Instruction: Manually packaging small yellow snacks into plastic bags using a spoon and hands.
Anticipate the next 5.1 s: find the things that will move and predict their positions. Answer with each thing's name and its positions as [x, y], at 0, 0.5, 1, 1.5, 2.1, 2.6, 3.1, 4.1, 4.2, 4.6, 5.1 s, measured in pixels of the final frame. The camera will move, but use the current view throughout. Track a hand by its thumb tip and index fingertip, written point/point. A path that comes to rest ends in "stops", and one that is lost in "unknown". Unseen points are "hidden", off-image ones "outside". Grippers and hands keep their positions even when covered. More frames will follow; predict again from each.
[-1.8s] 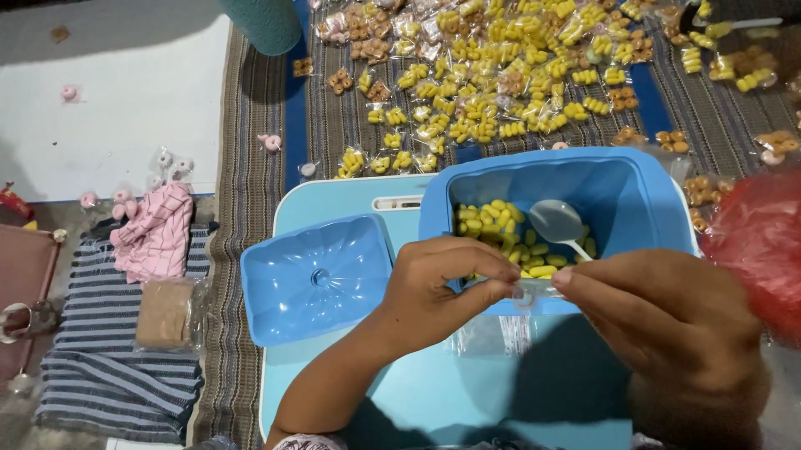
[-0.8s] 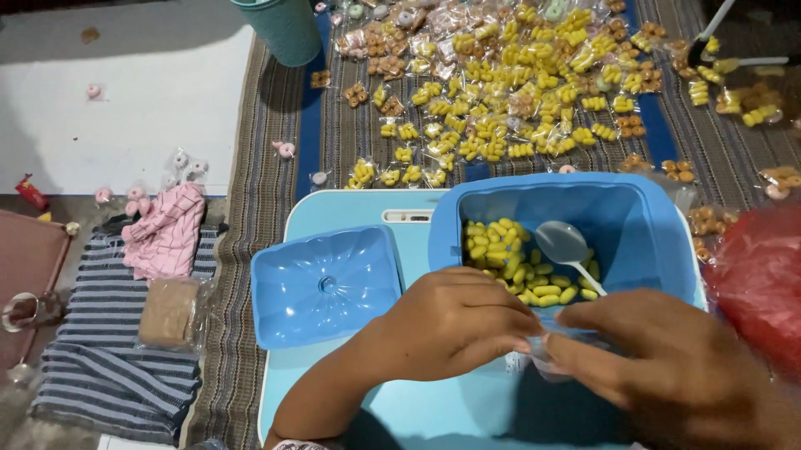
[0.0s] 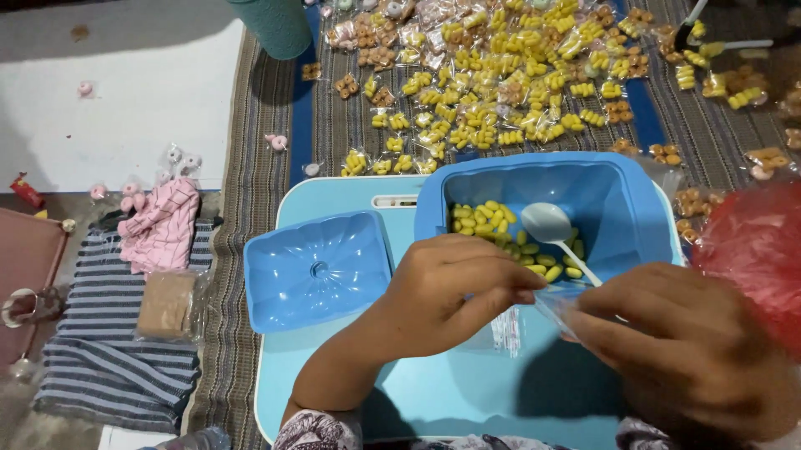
small clear plastic bag: [559, 309] [559, 324] [534, 304] [551, 308] [555, 287] [549, 283] [531, 266] [507, 284] [515, 286] [523, 269] [536, 263]
left hand: [523, 298]/[536, 293] [552, 321]/[589, 286] [539, 337]/[552, 290] [543, 321]/[554, 296] [543, 310]/[553, 290] [530, 299]/[539, 286] [509, 270]/[513, 266] [520, 295]/[520, 287] [506, 291]/[513, 287] [476, 264]/[518, 261] [502, 266]/[505, 257]
right hand: [590, 352]/[571, 322] [566, 369]/[553, 352] [593, 344]/[580, 326] [576, 329]/[565, 309] [568, 323]/[562, 295] [567, 317]/[555, 285] [562, 307]/[557, 278] [548, 319]/[538, 289] [548, 316]/[548, 287] [569, 319]/[570, 280] [594, 298]/[614, 273]

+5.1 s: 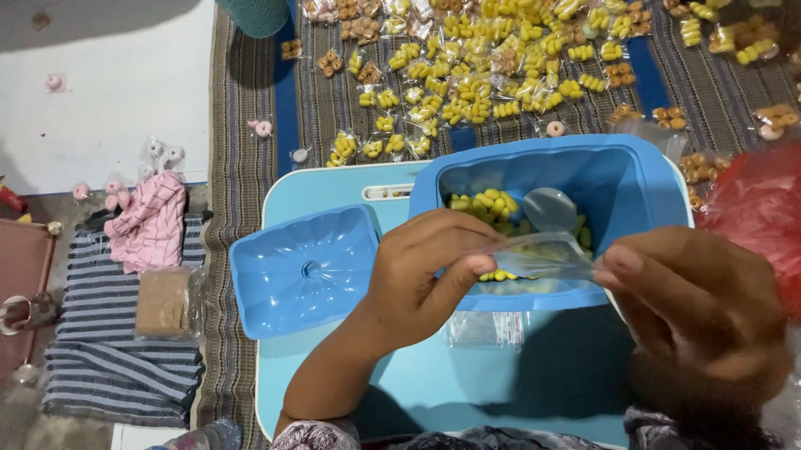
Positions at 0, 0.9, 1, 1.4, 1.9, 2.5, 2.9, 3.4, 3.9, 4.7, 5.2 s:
small clear plastic bag: [532, 256] [457, 259] [447, 249] [362, 256] [374, 249] [408, 248] [421, 246] [430, 244] [417, 200] [463, 176] [465, 189]
white plastic spoon: [566, 230] [566, 230] [566, 230] [556, 217] [509, 245] [614, 185] [553, 213] [530, 236] [581, 204] [627, 181] [613, 194]
left hand: [494, 264]/[498, 252] [440, 260]/[444, 248] [425, 261]/[423, 246] [382, 259]/[368, 248] [371, 263]/[369, 248] [415, 258]/[404, 248] [423, 263]/[414, 250] [428, 258]/[421, 244] [415, 209]/[426, 189] [451, 193]/[439, 144] [462, 202]/[450, 171]
right hand: [596, 287]/[615, 263] [624, 353]/[582, 276] [645, 345]/[596, 288] [653, 255]/[634, 208] [541, 225]/[550, 177] [682, 157]/[674, 149] [616, 188]/[613, 185] [579, 224]/[564, 209] [673, 205]/[653, 194] [744, 195]/[728, 176] [724, 217]/[714, 193]

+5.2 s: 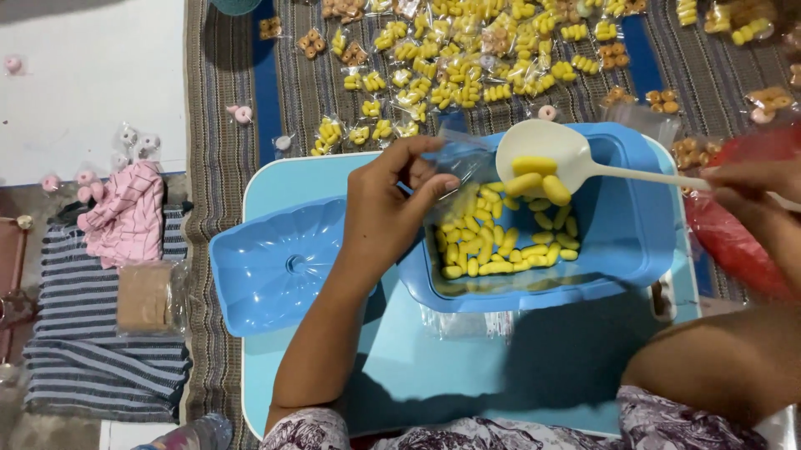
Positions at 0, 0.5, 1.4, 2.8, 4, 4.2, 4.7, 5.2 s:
small clear plastic bag: [459, 169] [470, 182] [458, 186] [476, 191] [467, 158] [467, 173] [448, 157] [428, 161]
white plastic spoon: [616, 172] [599, 159] [595, 178] [572, 154] [653, 185] [604, 205] [598, 187] [586, 193]
yellow oblong snack: [534, 165] [515, 154] [511, 174] [486, 168] [459, 162] [443, 181] [437, 175] [431, 169]
left hand: [456, 182]/[443, 150] [477, 203]/[468, 139] [470, 198]/[439, 114] [466, 195]/[445, 111] [462, 178]/[456, 111] [462, 184]/[459, 127] [437, 172]/[434, 160] [446, 179]/[437, 129]
right hand: [729, 196]/[720, 171] [715, 192]/[697, 163] [717, 212]/[697, 181] [697, 199]/[687, 168] [778, 217]/[766, 199] [649, 280]/[618, 216] [660, 184]/[654, 172] [676, 174]/[667, 151]

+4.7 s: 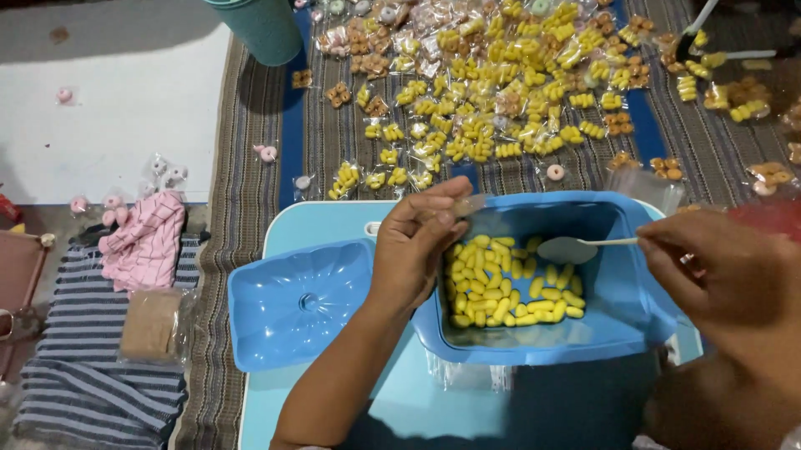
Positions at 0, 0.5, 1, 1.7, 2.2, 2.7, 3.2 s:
small clear plastic bag: [461, 207] [441, 209] [448, 202] [449, 188] [460, 188] [469, 189] [505, 230]
white plastic spoon: [598, 244] [586, 248] [517, 274] [561, 258] [609, 230] [610, 225] [601, 184]
yellow oblong snack: [448, 222] [443, 216] [450, 217] [450, 214] [456, 211] [460, 213] [490, 241]
pair of yellow oblong snacks: hidden hidden hidden hidden hidden [539, 237] [521, 190]
left hand: [449, 220]/[447, 209] [456, 226]/[450, 180] [474, 230]/[478, 196] [472, 228]/[475, 185] [473, 227]/[464, 173] [478, 231]/[472, 182] [498, 267]/[497, 194]
right hand: [656, 245]/[650, 234] [671, 237]/[662, 215] [558, 275]/[544, 250] [646, 257]/[631, 237] [716, 247]/[699, 223] [725, 245]/[702, 222] [697, 220]/[689, 192]

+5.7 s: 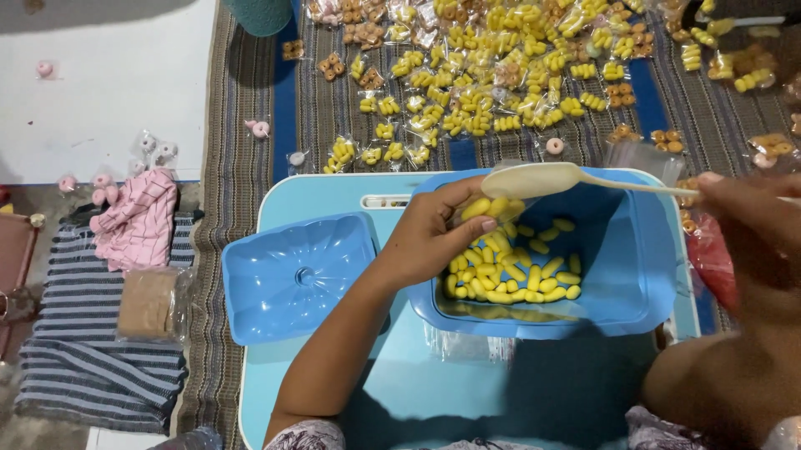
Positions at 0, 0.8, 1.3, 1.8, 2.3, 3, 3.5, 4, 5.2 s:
small clear plastic bag: [501, 198] [494, 205] [492, 204] [474, 203] [453, 165] [465, 197] [469, 194] [474, 200] [463, 191]
white plastic spoon: [598, 181] [587, 192] [595, 187] [655, 191] [570, 241] [546, 250] [591, 211] [528, 225] [525, 248]
yellow oblong snack: [476, 209] [468, 216] [462, 214] [446, 213] [433, 192] [436, 206] [437, 208] hidden [450, 221]
pair of yellow oblong snacks: [506, 207] [497, 213] [491, 208] [474, 211] [456, 183] [455, 202] [452, 203] [469, 227] [469, 212]
left hand: [490, 226]/[501, 182] [487, 228]/[499, 184] [487, 221]/[500, 176] [480, 213]/[491, 185] [462, 197]/[460, 151] [480, 211]/[478, 193] [480, 209]/[484, 186] [480, 210]/[489, 175] [454, 179]/[475, 152]
right hand: [706, 219]/[710, 184] [693, 219]/[697, 204] [725, 228]/[727, 206] [737, 262]/[758, 213] [657, 278]/[619, 220] [573, 333]/[538, 290] [649, 203]/[649, 180] [585, 263]/[566, 229] [540, 258]/[538, 243]

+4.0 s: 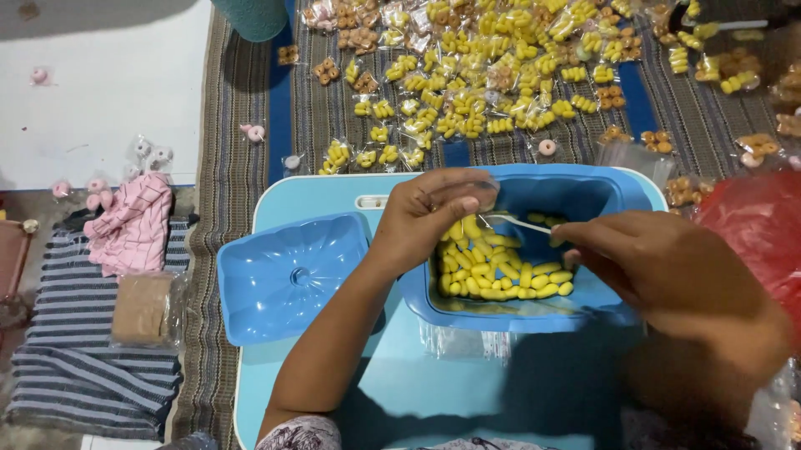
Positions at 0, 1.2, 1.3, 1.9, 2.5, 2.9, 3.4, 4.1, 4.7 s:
small clear plastic bag: [469, 200] [458, 191] [455, 192] [453, 198] [454, 201] [452, 202] [456, 195] [459, 197] [481, 207]
white plastic spoon: [523, 224] [520, 246] [544, 226] [546, 243] [550, 251] [547, 252] [553, 252] [564, 238] [588, 238]
yellow oblong snack: hidden [445, 220] [445, 224] [435, 220] [441, 228] [440, 229] [441, 225] [443, 223] [458, 231]
left hand: [475, 209]/[483, 175] [449, 179]/[469, 153] [448, 185]/[463, 152] [455, 227]/[451, 164] [460, 240]/[450, 171] [459, 239]/[445, 170] [462, 240]/[455, 174] [460, 236]/[457, 176] [474, 245]/[480, 189]
right hand: [579, 261]/[560, 227] [535, 256]/[532, 241] [559, 218]/[565, 213] [603, 262]/[602, 256] [601, 279]/[599, 269] [599, 278]/[595, 271] [606, 280]/[601, 269] [619, 270]/[616, 261] [668, 271]/[673, 259]

